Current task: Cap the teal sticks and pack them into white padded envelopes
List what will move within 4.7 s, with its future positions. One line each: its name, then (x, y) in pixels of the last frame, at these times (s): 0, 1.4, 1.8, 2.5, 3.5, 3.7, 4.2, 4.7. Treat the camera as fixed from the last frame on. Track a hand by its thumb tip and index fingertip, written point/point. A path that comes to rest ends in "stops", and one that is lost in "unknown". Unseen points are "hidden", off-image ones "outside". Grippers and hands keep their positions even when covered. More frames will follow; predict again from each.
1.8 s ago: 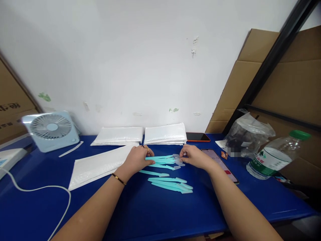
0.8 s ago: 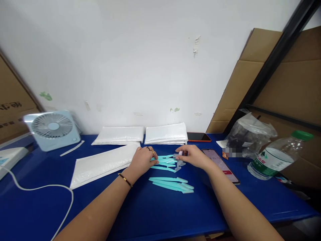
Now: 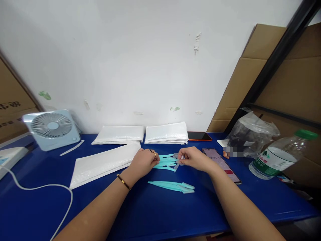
teal stick: (174, 188) (174, 188) (174, 187) (160, 153) (158, 151) (160, 153) (168, 144) hidden
left hand: (159, 163)/(158, 163) (161, 165)/(157, 164) (170, 182)/(166, 173) (158, 154)/(158, 158) (157, 152)/(157, 154) (159, 154)/(159, 156) (167, 174)/(166, 159) (166, 166)/(161, 173)
right hand: (180, 163)/(180, 162) (184, 167)/(184, 170) (185, 161)/(184, 162) (186, 148)/(180, 146) (180, 151)/(176, 145) (175, 154)/(171, 149) (182, 144)/(180, 142) (174, 150)/(172, 149)

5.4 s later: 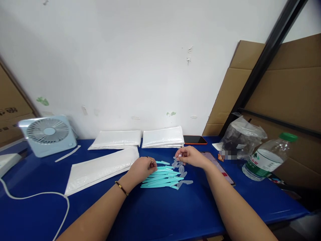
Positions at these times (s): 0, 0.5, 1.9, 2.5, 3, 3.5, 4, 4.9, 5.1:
left hand: (156, 168)/(155, 170) (156, 165)/(155, 166) (156, 167)/(153, 168) (154, 161)/(154, 156) (156, 168)/(154, 170) (156, 163)/(155, 162) (156, 170)/(154, 171) (154, 164)/(152, 165) (154, 162)/(154, 158)
right hand: (177, 159)/(176, 158) (175, 165)/(174, 164) (178, 165)/(178, 165) (173, 159)/(170, 158) (175, 167)/(174, 167) (174, 164)/(172, 164) (183, 168)/(181, 169) (176, 165)/(174, 165) (178, 161)/(174, 161)

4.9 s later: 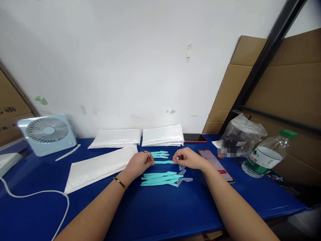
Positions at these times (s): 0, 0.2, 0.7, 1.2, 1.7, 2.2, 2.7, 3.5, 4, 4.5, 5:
left hand: (154, 163)/(152, 163) (154, 160)/(153, 156) (160, 173)/(156, 174) (158, 168)/(154, 169) (161, 178)/(158, 173) (157, 170)/(155, 172) (156, 169)/(156, 171) (158, 170)/(158, 163) (158, 169)/(154, 169) (156, 161)/(157, 158) (151, 161)/(151, 163)
right hand: (175, 162)/(173, 163) (177, 159)/(173, 159) (182, 164)/(181, 163) (180, 169)/(179, 168) (184, 169)/(183, 165) (185, 169)/(186, 167) (182, 168)/(180, 167) (180, 168)/(180, 165) (181, 172)/(182, 169) (175, 159)/(174, 158) (174, 164)/(173, 163)

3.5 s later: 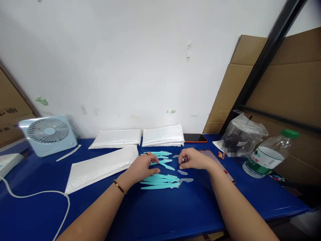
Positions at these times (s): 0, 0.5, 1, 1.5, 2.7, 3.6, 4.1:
left hand: (159, 171)/(158, 163) (158, 169)/(155, 169) (156, 162)/(157, 158) (152, 162)/(152, 164) (161, 172)/(158, 174) (161, 176)/(158, 176) (160, 174)/(158, 173)
right hand: (180, 168)/(180, 165) (181, 172)/(182, 169) (176, 159)/(174, 159) (174, 164)/(173, 163) (182, 174)/(183, 172) (183, 182)/(182, 177) (178, 171)/(179, 170)

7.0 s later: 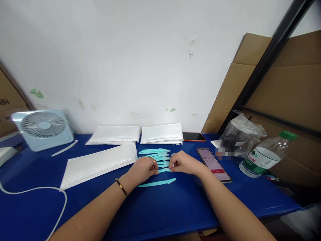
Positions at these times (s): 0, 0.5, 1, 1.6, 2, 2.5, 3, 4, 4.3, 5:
white padded envelope: (99, 164) (99, 164) (99, 164) (99, 164) (99, 164) (99, 164) (99, 164) (98, 166) (109, 168) (121, 190)
bunch of teal sticks: (159, 157) (159, 157) (159, 157) (162, 162) (163, 165) (167, 172) (175, 194) (182, 189) (182, 183) (174, 177)
left hand: (159, 173)/(157, 173) (161, 182)/(159, 181) (161, 178)/(160, 179) (160, 167)/(158, 156) (159, 170)/(160, 165) (176, 165)/(174, 161) (175, 174)/(172, 177) (112, 171)/(118, 159) (128, 155)/(127, 147) (140, 193)/(149, 162)
right hand: (172, 172)/(170, 172) (183, 164)/(181, 163) (176, 175)/(173, 175) (166, 171)/(160, 154) (170, 169)/(166, 163) (152, 153)/(158, 157) (174, 197)/(169, 198) (173, 192)/(180, 192) (177, 192)/(184, 187) (185, 171)/(181, 169)

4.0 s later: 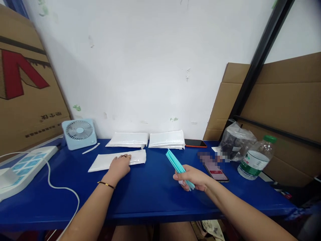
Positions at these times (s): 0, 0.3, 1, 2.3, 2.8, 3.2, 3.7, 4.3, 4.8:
white padded envelope: (118, 161) (128, 159) (136, 177) (145, 183) (148, 182) (151, 180) (150, 181) (161, 188) (158, 183)
bunch of teal sticks: (180, 169) (180, 166) (176, 170) (173, 178) hidden hidden hidden hidden hidden
left hand: (128, 165)/(132, 157) (142, 151)/(141, 146) (150, 182)/(157, 158) (123, 168)/(121, 162) (125, 172)/(124, 163) (146, 185)/(141, 169) (155, 193)/(157, 177) (167, 236)/(176, 215) (163, 209)/(163, 217)
right hand: (175, 177)/(181, 179) (178, 177)/(184, 176) (186, 168)/(183, 167) (184, 159)/(176, 157) (178, 173)/(175, 167) (186, 183)/(180, 169) (182, 178)/(178, 167) (199, 213)/(183, 210) (177, 194)/(177, 195)

